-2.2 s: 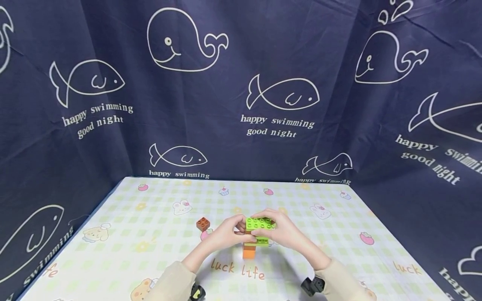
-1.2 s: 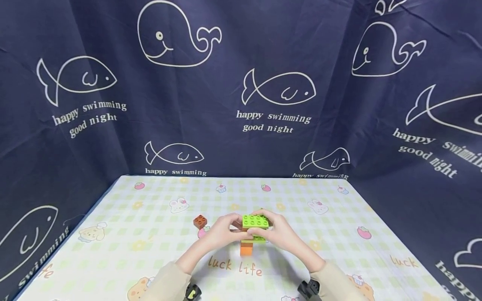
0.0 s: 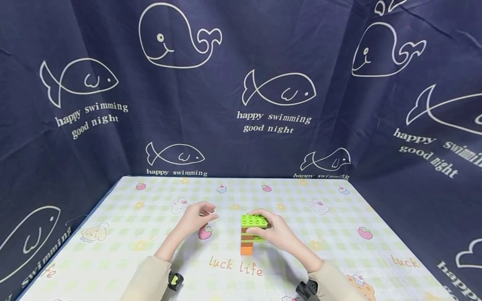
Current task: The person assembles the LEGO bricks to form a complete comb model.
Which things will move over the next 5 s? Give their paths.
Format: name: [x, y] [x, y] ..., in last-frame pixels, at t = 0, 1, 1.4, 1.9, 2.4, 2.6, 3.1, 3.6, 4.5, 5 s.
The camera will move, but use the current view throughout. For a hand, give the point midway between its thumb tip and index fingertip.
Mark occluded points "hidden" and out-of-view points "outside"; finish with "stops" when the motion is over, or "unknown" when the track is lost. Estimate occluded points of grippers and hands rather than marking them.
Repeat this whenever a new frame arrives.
brown square LEGO brick: [200, 221] [201, 220] [201, 221] [201, 221] [203, 221] [205, 221] [211, 221] [216, 218] [222, 213] [225, 212]
left hand: [220, 213] [208, 220] [207, 222] [206, 225] [208, 224] [211, 224] [215, 223] [220, 221] [226, 215] [230, 213]

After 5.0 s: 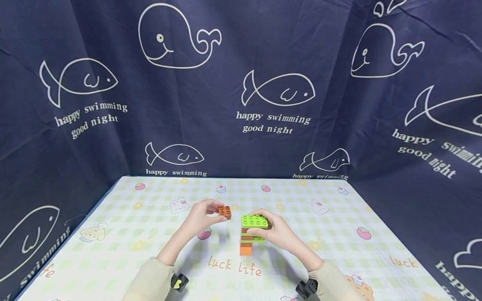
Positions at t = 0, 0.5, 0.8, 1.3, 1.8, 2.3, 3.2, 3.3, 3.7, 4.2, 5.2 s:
brown square LEGO brick: [224, 212] [230, 209] [233, 208] [238, 208] [242, 210] [246, 213] stops
left hand: [230, 213] [235, 210] [238, 208] [243, 208] [248, 211] [251, 214] [255, 217] stops

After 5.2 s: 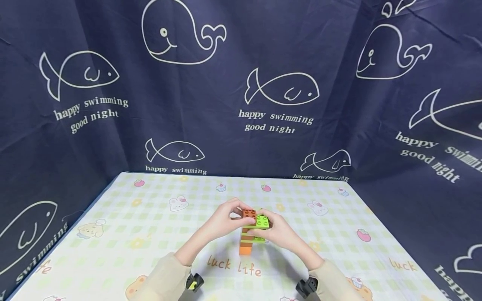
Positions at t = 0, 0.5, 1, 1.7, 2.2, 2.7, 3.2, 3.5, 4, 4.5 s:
right hand: [254, 225] [256, 225] [262, 229] [271, 228] [272, 220] [271, 212] [272, 213] [270, 214] [271, 218] [273, 220]

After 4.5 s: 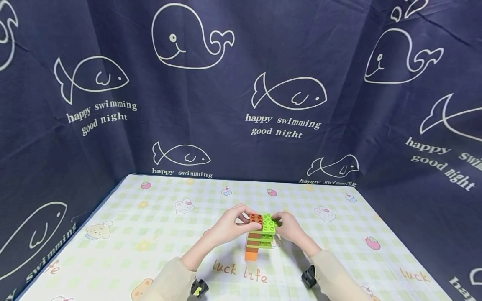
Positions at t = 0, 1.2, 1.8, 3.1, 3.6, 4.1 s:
lime green LEGO plate: [269, 217] [275, 224] [277, 224] [277, 211] [276, 207] [272, 207]
right hand: [279, 225] [280, 231] [279, 229] [279, 211] [277, 207] [273, 207]

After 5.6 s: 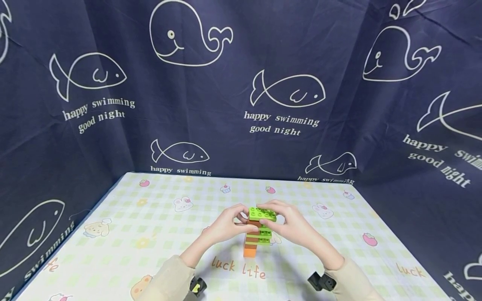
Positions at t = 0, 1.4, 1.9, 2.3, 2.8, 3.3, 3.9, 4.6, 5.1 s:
brown square LEGO brick: [254, 222] [254, 224] [253, 224] [253, 224] [255, 225] [254, 222] [251, 212] [251, 217] [248, 218]
lime green LEGO plate: [263, 214] [262, 216] [262, 215] [262, 216] [262, 216] [261, 212] [257, 204] [257, 211] [254, 214]
left hand: [259, 225] [259, 226] [258, 226] [258, 227] [257, 227] [257, 223] [252, 214] [253, 221] [249, 221]
right hand: [263, 214] [261, 219] [261, 218] [267, 217] [271, 217] [273, 215] [269, 205] [267, 214] [267, 215]

